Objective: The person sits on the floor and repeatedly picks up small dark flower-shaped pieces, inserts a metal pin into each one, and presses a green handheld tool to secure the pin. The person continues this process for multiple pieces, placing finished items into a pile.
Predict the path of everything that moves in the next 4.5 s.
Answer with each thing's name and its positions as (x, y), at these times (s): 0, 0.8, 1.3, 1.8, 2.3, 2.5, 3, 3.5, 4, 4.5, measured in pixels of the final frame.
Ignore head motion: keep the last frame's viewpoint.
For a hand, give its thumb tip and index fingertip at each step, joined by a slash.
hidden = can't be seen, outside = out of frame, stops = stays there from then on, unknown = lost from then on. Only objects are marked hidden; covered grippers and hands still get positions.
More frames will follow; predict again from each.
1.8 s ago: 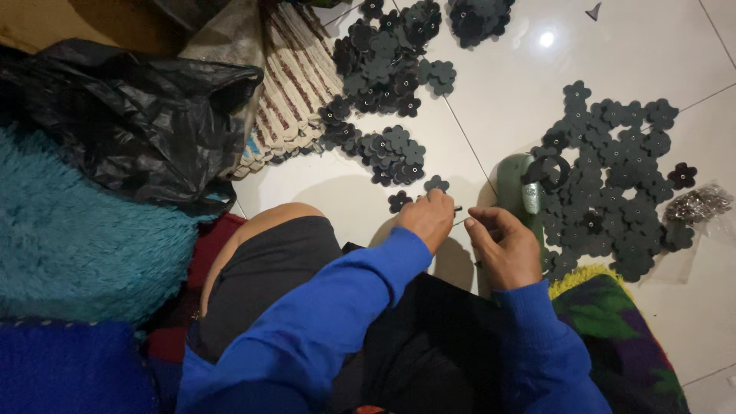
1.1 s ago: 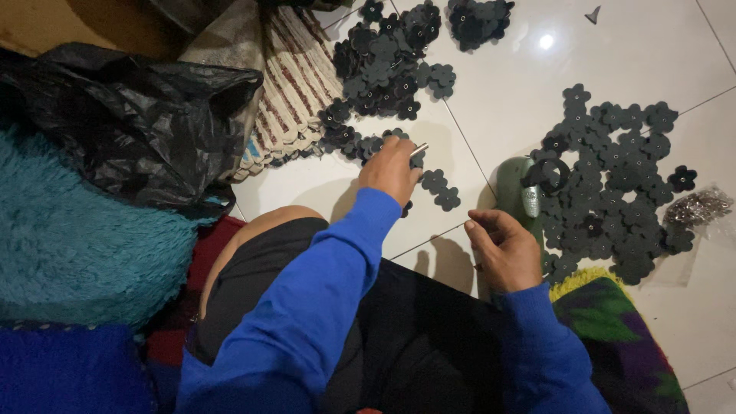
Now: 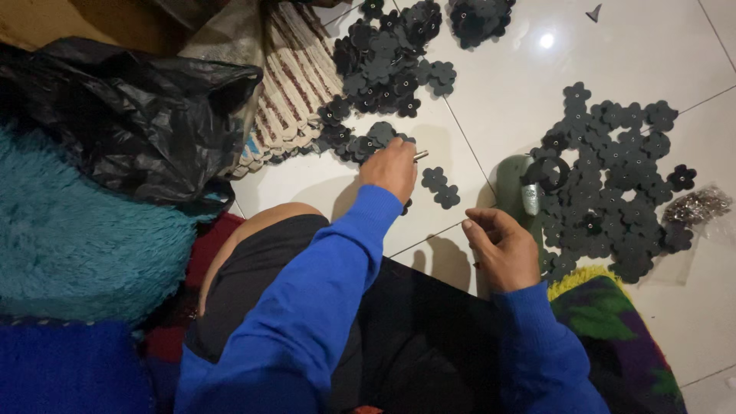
metal pin punch: (420, 155) (441, 141) (449, 149) (405, 113) (381, 112) (380, 115) (441, 130) (480, 163) (459, 168) (405, 152)
dark gray flower piece: hidden hidden hidden hidden hidden hidden (447, 136) (475, 177) stops
left hand: (410, 162)/(406, 159) (444, 150)/(441, 139) (445, 157)/(437, 154) (409, 129)/(399, 120) (386, 137)/(372, 120) (385, 137)/(372, 121) (450, 146)/(443, 135) (475, 175)/(475, 166) (457, 177)/(456, 169) (405, 178)/(393, 153)
right hand: (468, 224)/(469, 216) (469, 228)/(471, 218) (465, 226)/(466, 216) (465, 227)/(467, 217) (467, 226)/(468, 216) (467, 227)/(468, 217) (465, 232)/(467, 220) (463, 237)/(464, 225) (455, 241)/(460, 230) (452, 241)/(457, 229)

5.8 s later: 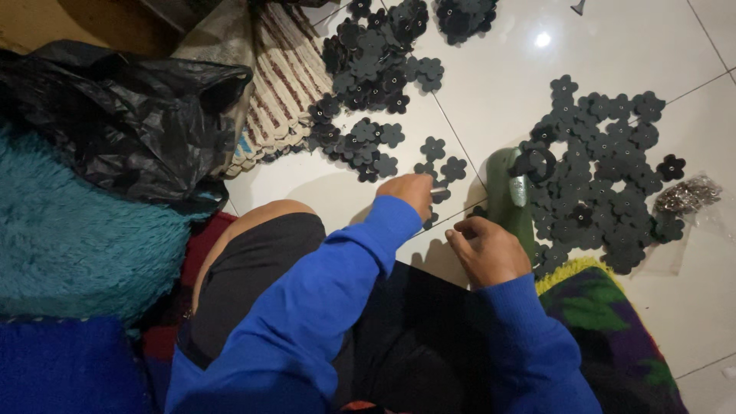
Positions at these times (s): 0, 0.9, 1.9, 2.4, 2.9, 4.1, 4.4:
metal pin punch: (437, 192) (368, 141) (389, 148) (390, 145) (398, 154) (403, 173) (369, 156)
dark gray flower piece: hidden (383, 166) (390, 162) (398, 163) stops
left hand: (423, 204)/(421, 197) (369, 163)/(361, 154) (385, 168)/(378, 152) (388, 162)/(384, 153) (392, 163)/(393, 157) (387, 180)/(388, 177) (359, 164)/(356, 160)
right hand: (449, 231)/(459, 228) (441, 234)/(453, 226) (439, 235)/(451, 227) (437, 235)/(449, 226) (436, 236)/(448, 226) (465, 209)/(472, 210) (481, 204)/(489, 206)

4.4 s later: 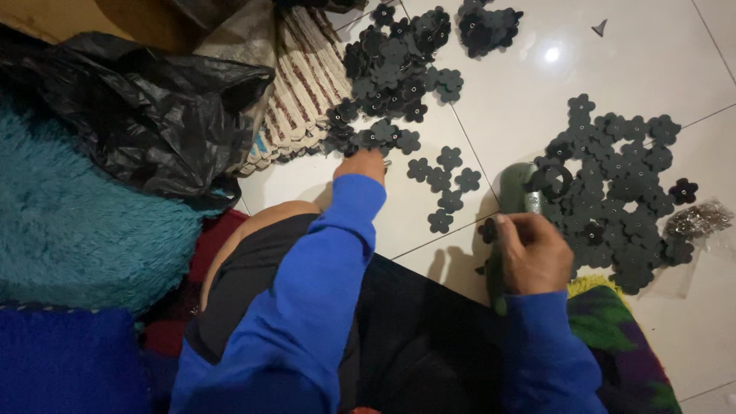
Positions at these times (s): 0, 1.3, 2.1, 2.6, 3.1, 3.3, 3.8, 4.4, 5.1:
green plastic shoe last: (517, 201) (515, 243) (578, 361) (572, 337) (573, 338) (570, 337) outside (459, 404) (537, 303)
metal pin punch: (386, 164) (406, 158) (415, 224) (411, 219) (417, 221) (427, 225) (441, 242) (433, 222) (423, 199)
left hand: (376, 172)/(373, 168) (428, 166)/(419, 150) (435, 231)/(427, 220) (434, 226)/(423, 215) (438, 229)/(427, 218) (444, 235)/(434, 222) (452, 244)/(447, 232) (442, 239)/(440, 228) (442, 208)/(434, 198)
right hand: (501, 220)/(509, 223) (492, 246)/(550, 221) (523, 290)/(531, 274) (518, 281)/(528, 265) (517, 285)/(532, 262) (512, 286)/(535, 262) (469, 326)/(531, 275) (446, 310)/(488, 264) (525, 268)/(534, 255)

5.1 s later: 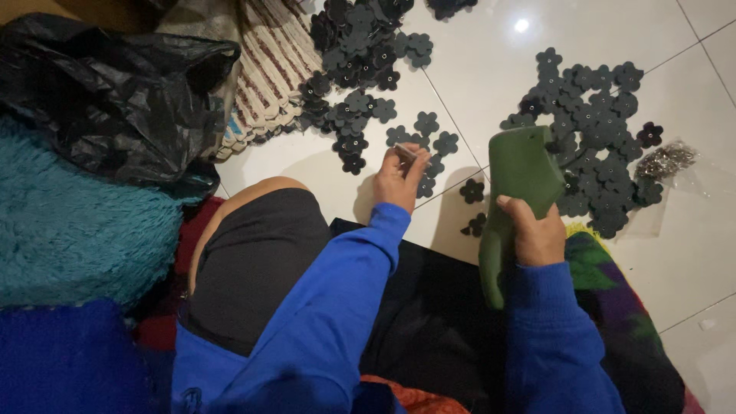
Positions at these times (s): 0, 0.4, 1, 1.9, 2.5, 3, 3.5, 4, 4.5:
green plastic shoe last: (519, 195) (515, 192) (514, 190) (511, 189) (511, 192) (470, 190) (461, 184) (529, 190) (521, 187)
metal pin punch: (406, 152) (413, 150) (415, 151) (416, 151) (429, 164) (417, 155) (406, 146) (394, 136) (432, 122)
left hand: (425, 158)/(417, 150) (431, 155)/(424, 151) (432, 157)/(425, 151) (434, 156)/(426, 149) (443, 164)/(437, 151) (442, 166)/(438, 154) (441, 163)/(439, 149) (418, 137)/(416, 131) (450, 127)/(447, 123)
right hand: (508, 200)/(516, 189) (504, 198)/(512, 188) (502, 198)/(509, 189) (500, 198)/(509, 188) (491, 202)/(509, 181) (458, 217)/(499, 166) (450, 209)/(495, 165) (534, 181)/(523, 175) (523, 182)/(515, 180)

